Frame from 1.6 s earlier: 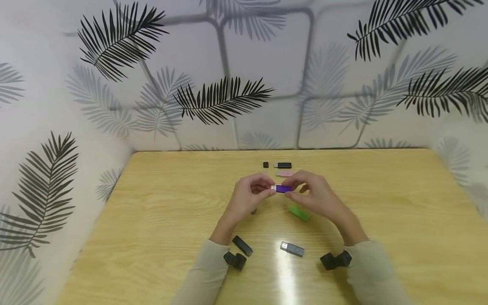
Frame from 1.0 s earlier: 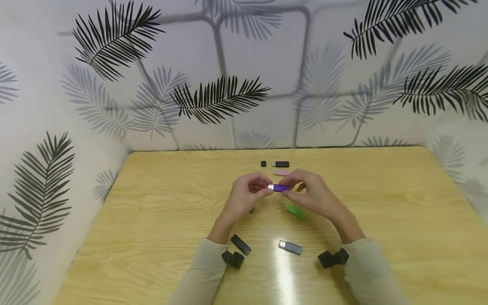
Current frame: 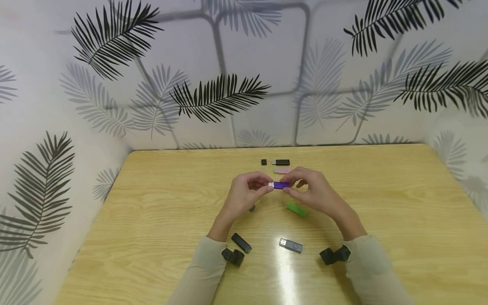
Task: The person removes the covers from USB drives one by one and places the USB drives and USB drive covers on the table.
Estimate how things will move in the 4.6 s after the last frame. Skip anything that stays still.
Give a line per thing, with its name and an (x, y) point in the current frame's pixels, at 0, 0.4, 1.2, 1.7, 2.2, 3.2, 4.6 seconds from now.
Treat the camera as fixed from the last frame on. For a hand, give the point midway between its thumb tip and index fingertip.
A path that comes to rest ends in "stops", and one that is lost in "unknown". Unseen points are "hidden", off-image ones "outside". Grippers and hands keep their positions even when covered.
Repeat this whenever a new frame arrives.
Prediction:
purple USB drive: (281, 186) (290, 182) (295, 181) (287, 179) (284, 182) stops
clear USB cap: (271, 185) (258, 177) (254, 178) (259, 179) (261, 183) stops
left hand: (272, 183) (258, 175) (256, 176) (262, 177) (262, 181) (263, 182) (255, 184)
right hand: (280, 184) (290, 182) (294, 179) (287, 177) stops

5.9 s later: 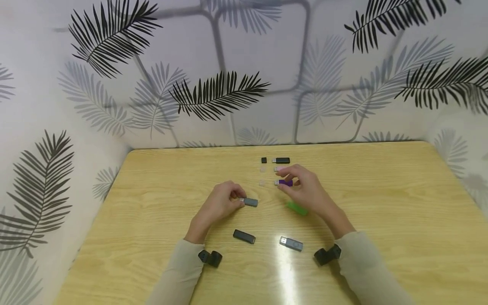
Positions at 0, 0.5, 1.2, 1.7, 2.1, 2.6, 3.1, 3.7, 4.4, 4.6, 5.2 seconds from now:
gray USB drive: (249, 202) (251, 202) (254, 196) (258, 196) (260, 196) (261, 194) (264, 193) (265, 193) (268, 192) (269, 193) (290, 179)
clear USB cap: (242, 200) (243, 202) (246, 197) (250, 196) (252, 197) (254, 195) (256, 193) (258, 193) (260, 193) (260, 194) (250, 185)
left hand: (246, 197) (247, 198) (250, 195) (254, 194) (256, 194) (258, 193) (259, 191) (261, 191) (263, 191) (263, 191) (251, 182)
right hand: (276, 179) (268, 184) (263, 190) (262, 193) (264, 195) (265, 194) (267, 191) (269, 191) (272, 191) (272, 191) (292, 180)

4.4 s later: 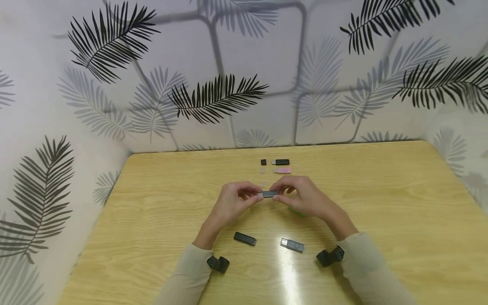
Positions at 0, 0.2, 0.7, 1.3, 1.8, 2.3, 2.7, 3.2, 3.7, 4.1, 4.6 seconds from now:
gray USB drive: (268, 194) (269, 194) (290, 180) (290, 187) (288, 192) (286, 193) (286, 193) stops
clear USB cap: (259, 195) (260, 195) (250, 187) (256, 192) (259, 193) stops
left hand: (263, 192) (263, 192) (250, 184) (259, 189) (261, 189) (263, 190) (262, 190) (261, 189) stops
right hand: (271, 193) (272, 193) (291, 181) (292, 186) (290, 191) (288, 192) (288, 192) (288, 190) (290, 191) (292, 200) (292, 206)

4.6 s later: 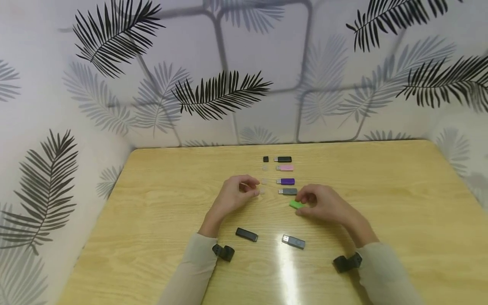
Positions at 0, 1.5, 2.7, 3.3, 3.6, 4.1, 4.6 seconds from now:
green USB drive: (299, 206) (291, 198) (286, 197) (285, 197) (284, 198) (294, 191) (296, 193)
green USB cap: (292, 203) (283, 197) (277, 196) (276, 196) (274, 197) (255, 189) (257, 195)
left hand: (259, 186) (280, 193) (277, 194) (276, 196) (275, 196) (257, 188) (259, 193)
right hand: (294, 203) (286, 196) (284, 195) (283, 196) (283, 197) (292, 191) (294, 192)

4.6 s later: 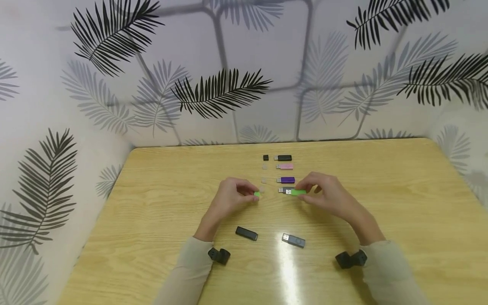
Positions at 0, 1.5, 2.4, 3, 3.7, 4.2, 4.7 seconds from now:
green USB drive: (296, 192) (291, 201) stops
left hand: (259, 192) (263, 197) (260, 189) (259, 189) (259, 190) (260, 197) (268, 205)
right hand: (295, 191) (290, 199) (290, 195) (291, 205) (286, 224) (287, 229) (289, 232)

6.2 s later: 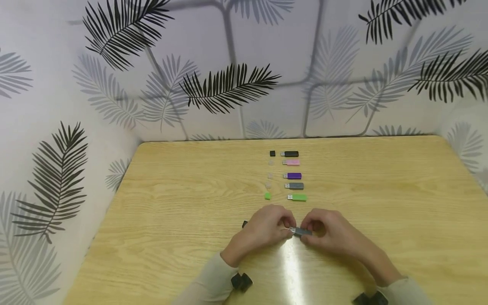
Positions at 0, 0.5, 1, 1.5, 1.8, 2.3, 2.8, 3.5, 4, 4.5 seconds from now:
gray USB drive: (302, 231) (301, 224) (297, 207) (291, 199) (292, 199) (300, 195) (300, 196) (298, 200) (298, 204) (298, 206)
clear USB cap: (293, 230) (291, 221) (287, 206) (281, 197) (281, 197) (269, 190) (268, 193) (267, 198) (268, 202) (269, 205)
left hand: (291, 225) (290, 218) (286, 203) (281, 194) (280, 194) (270, 188) (269, 190) (268, 195) (269, 198) (270, 200)
right hand: (299, 229) (298, 221) (295, 206) (289, 197) (292, 197) (299, 195) (299, 195) (298, 198) (296, 201) (296, 204)

